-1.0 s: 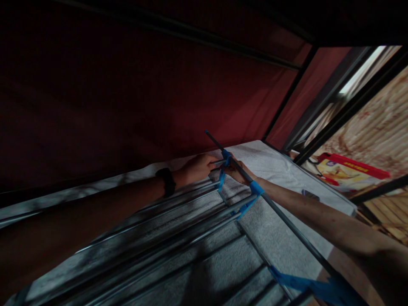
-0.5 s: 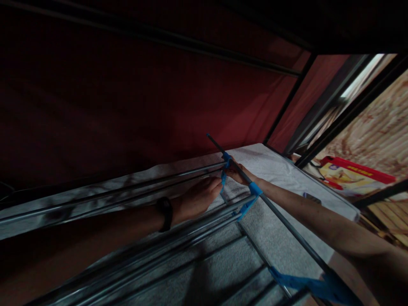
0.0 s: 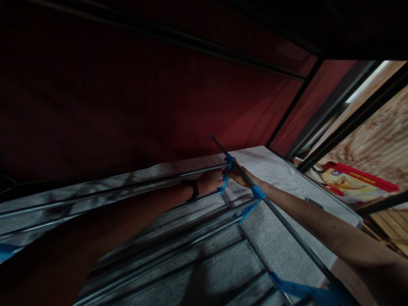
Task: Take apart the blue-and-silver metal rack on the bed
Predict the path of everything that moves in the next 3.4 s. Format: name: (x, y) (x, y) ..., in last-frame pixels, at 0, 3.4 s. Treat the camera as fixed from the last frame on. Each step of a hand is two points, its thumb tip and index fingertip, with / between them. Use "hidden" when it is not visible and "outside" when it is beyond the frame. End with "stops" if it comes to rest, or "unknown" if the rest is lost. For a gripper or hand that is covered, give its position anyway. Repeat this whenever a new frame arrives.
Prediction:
left hand: (224, 181)/(228, 172) (220, 193)/(225, 180)

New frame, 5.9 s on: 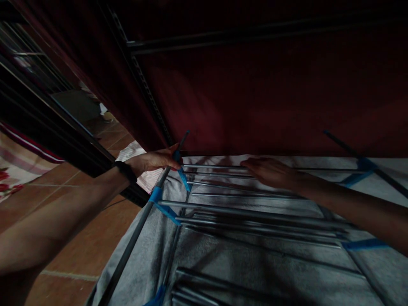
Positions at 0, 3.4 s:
rack side frame with blue connectors: (386, 196) outside
silver metal rod: (255, 167) (245, 163)
right hand: (250, 171)/(239, 167) (398, 177)/(381, 168)

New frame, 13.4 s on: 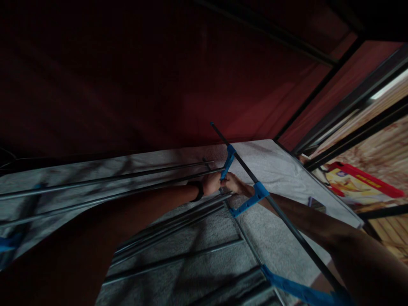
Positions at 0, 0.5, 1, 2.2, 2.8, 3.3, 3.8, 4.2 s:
rack side frame with blue connectors: hidden (251, 191) (275, 228) hidden hidden (266, 178) (264, 176) (264, 172)

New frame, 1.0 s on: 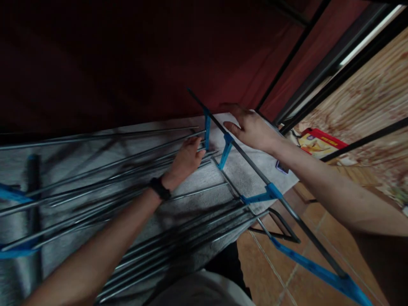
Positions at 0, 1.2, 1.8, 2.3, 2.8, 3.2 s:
rack side frame with blue connectors: (239, 153) hidden hidden (242, 137) (241, 135) (240, 132)
rack side frame with blue connectors: (16, 248) (16, 248) outside outside (3, 260) (3, 260)

